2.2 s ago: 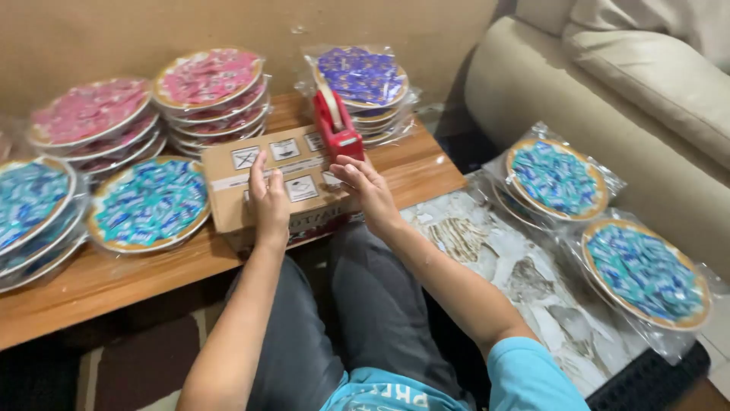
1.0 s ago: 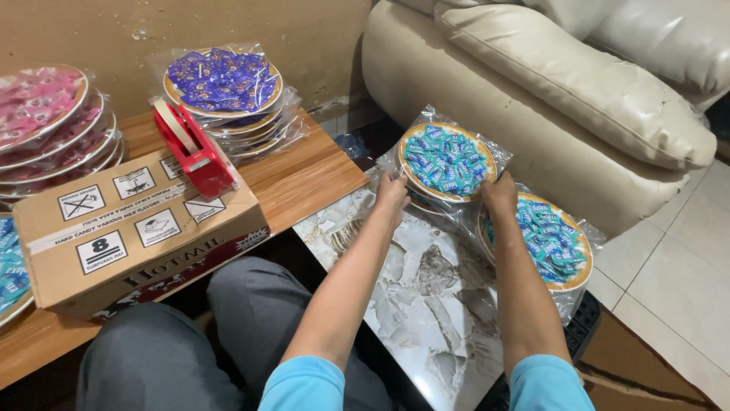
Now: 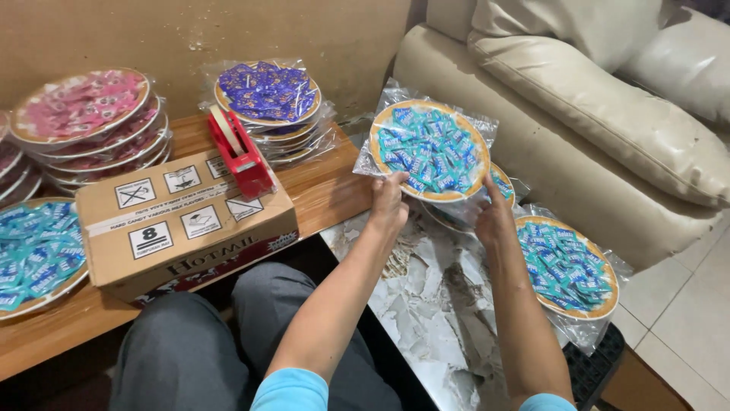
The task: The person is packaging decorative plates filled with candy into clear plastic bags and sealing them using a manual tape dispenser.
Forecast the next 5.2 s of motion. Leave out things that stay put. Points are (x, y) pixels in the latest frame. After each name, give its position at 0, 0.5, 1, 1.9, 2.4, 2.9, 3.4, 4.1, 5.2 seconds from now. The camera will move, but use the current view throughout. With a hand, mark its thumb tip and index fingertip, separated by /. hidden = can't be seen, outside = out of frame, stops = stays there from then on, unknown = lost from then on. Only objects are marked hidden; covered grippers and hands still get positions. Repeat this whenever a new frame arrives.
plate of blue candy in a clear plastic bag: (430, 151) (384, 176) (329, 192) (129, 238) (107, 266) (126, 233) (115, 230) stops
left hand: (406, 179)/(398, 174) (342, 179)/(297, 142) (365, 191)/(353, 158) (93, 227)/(67, 205) (122, 297)/(75, 294) (126, 259)/(79, 249) (115, 250)/(87, 253) (115, 281)/(121, 274) (99, 268)/(100, 268)
right hand: (485, 173)/(481, 180) (429, 187)/(422, 178) (393, 169)/(392, 167) (37, 245)/(72, 214) (63, 230)/(71, 204) (218, 234)/(228, 215) (192, 224)/(191, 215) (220, 248)/(210, 238) (218, 254)/(209, 228)

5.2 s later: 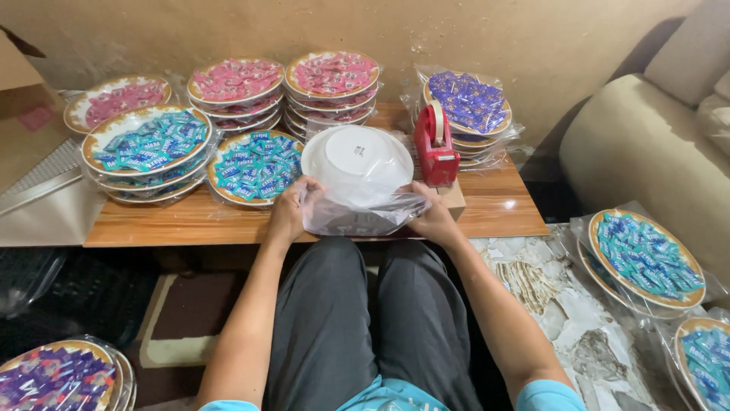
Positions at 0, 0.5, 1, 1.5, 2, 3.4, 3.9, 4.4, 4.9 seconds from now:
plate of blue candy in a clear plastic bag: (357, 167) (357, 169) (357, 169) (358, 172) (358, 173) (358, 179) stops
left hand: (324, 191)/(323, 192) (323, 217)/(317, 204) (305, 214)/(299, 209) (283, 229)/(278, 230) (289, 205)/(280, 184) (319, 266)/(303, 249) (268, 264)/(280, 269) (306, 241)/(319, 213) (359, 206)/(388, 190)
right hand: (396, 216)/(398, 193) (399, 217)/(394, 191) (401, 208)/(396, 201) (416, 235)/(405, 214) (399, 230)/(388, 212) (430, 261)/(443, 246) (438, 267)/(432, 261) (434, 272)/(432, 270) (428, 266)/(427, 266)

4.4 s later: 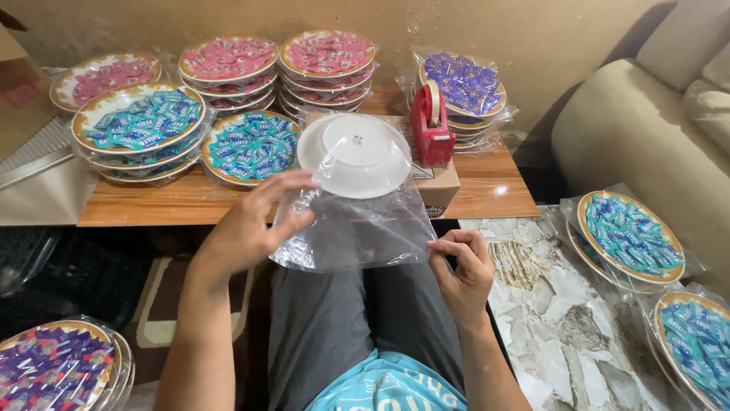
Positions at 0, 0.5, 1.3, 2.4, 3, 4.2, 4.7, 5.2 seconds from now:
left hand: (308, 212)/(321, 185) (357, 185)/(385, 170) (374, 185)/(391, 175) (306, 156)/(298, 150) (310, 162)/(301, 149) (301, 214)/(309, 207) (284, 235)/(292, 231) (360, 194)/(385, 182)
right hand: (432, 245)/(430, 242) (426, 239)/(426, 239) (420, 246)/(417, 245) (399, 174)/(389, 154) (405, 188)/(399, 165) (423, 233)/(416, 216) (428, 234)/(419, 224) (422, 231)/(410, 221)

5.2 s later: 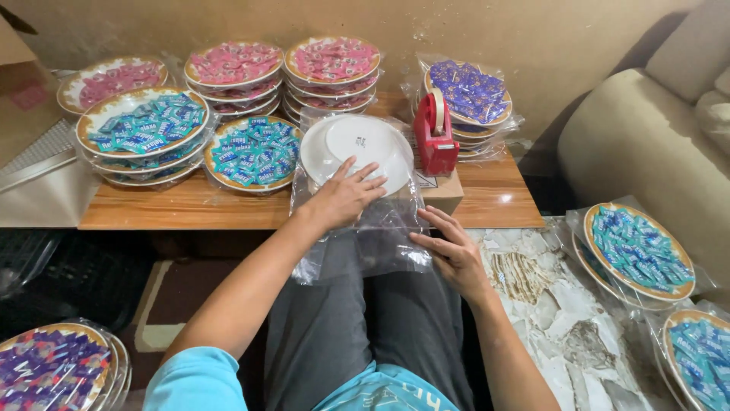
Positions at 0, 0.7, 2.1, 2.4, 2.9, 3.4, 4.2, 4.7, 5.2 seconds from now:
left hand: (360, 204)/(385, 192) (393, 201)/(403, 189) (271, 188)/(279, 179) (352, 245)/(346, 185) (366, 244)/(358, 215) (357, 243)/(361, 250) (331, 228)/(330, 197) (326, 229)/(339, 222) (337, 224)/(351, 214)
right hand: (421, 245)/(409, 234) (412, 246)/(405, 227) (399, 193)/(398, 194) (407, 192)/(400, 187) (396, 197)/(395, 194) (391, 216)/(380, 210) (373, 187)/(382, 178) (366, 219)/(367, 185) (378, 208)/(366, 186)

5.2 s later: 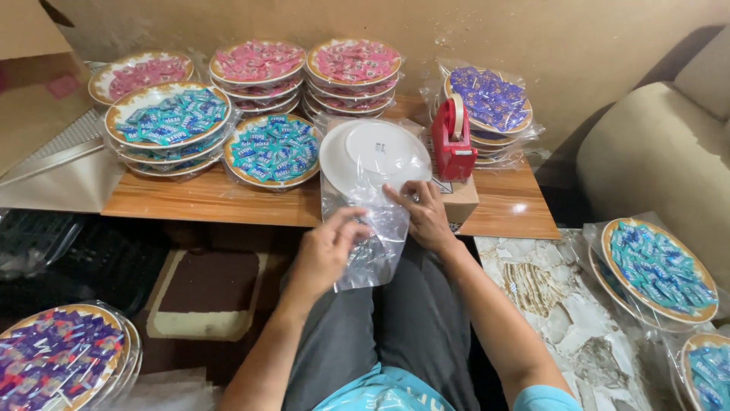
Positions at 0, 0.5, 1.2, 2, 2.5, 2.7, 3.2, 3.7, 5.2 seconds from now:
left hand: (356, 224)/(370, 215) (350, 204)/(353, 205) (350, 206)/(359, 185) (356, 171)/(362, 172) (370, 164)/(375, 169) (375, 167)/(383, 171) (379, 183)/(377, 182) (374, 189)/(386, 188) (403, 184)/(401, 177)
right hand: (395, 211)/(385, 188) (401, 209)/(391, 187) (386, 212)/(381, 196) (386, 198)/(390, 203) (383, 198)/(381, 199) (383, 190)/(389, 206) (385, 192)/(391, 208) (389, 192)/(388, 201) (430, 150)/(409, 128)

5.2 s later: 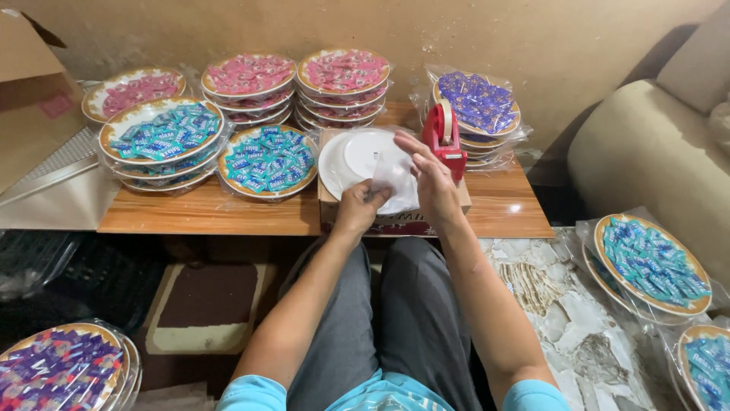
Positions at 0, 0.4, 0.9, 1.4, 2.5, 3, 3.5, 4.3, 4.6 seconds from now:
left hand: (394, 190)/(392, 184) (395, 192)/(392, 185) (388, 154)/(390, 156) (381, 163)/(390, 158) (388, 194)/(392, 177) (385, 182)/(380, 186) (376, 182)/(380, 174) (374, 186)/(375, 180) (383, 204)/(379, 191)
right hand: (417, 156)/(396, 136) (395, 178)/(394, 172) (401, 161)/(408, 156) (412, 171)/(402, 160) (403, 175)/(400, 169) (403, 191)/(403, 183) (394, 203)/(396, 180) (391, 210)/(390, 189) (391, 204)/(393, 202)

